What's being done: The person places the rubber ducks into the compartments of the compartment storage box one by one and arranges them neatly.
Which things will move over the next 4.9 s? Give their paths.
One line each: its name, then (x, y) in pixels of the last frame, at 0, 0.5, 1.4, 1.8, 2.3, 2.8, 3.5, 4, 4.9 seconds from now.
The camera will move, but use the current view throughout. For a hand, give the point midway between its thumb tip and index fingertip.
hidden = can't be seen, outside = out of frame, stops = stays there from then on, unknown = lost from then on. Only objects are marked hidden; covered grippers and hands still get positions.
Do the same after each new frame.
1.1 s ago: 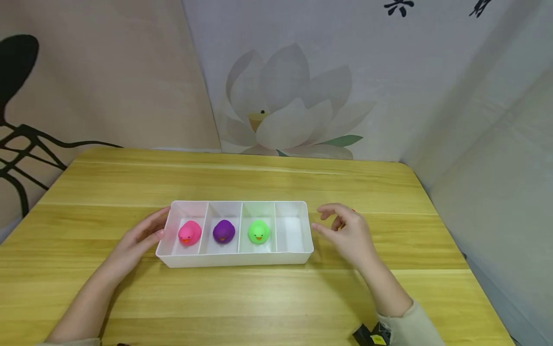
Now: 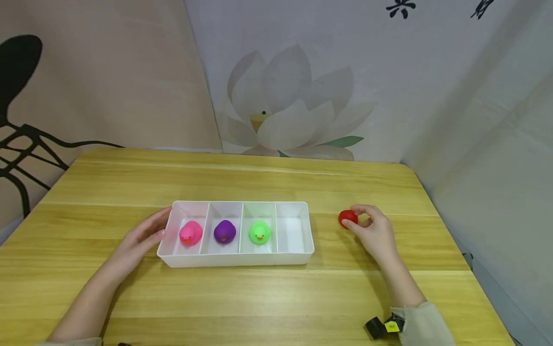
red rubber duck: (348, 219) (348, 219) (349, 219) (348, 217) (344, 215) (338, 213) (317, 217) (306, 218) (294, 224)
right hand: (342, 215) (341, 217) (342, 217) (341, 216) (337, 215) (331, 216) (312, 221) (300, 222) (288, 227)

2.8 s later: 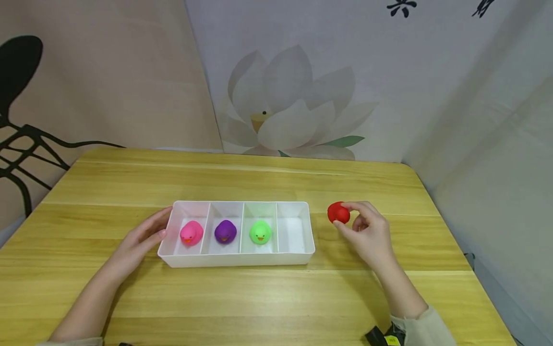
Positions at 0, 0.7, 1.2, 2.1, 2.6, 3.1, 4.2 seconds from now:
red rubber duck: (339, 213) (318, 217) (306, 218) (295, 224) (293, 228) (292, 231) (291, 233)
right hand: (332, 216) (313, 221) (301, 222) (289, 227) (286, 230) (286, 232) (286, 236)

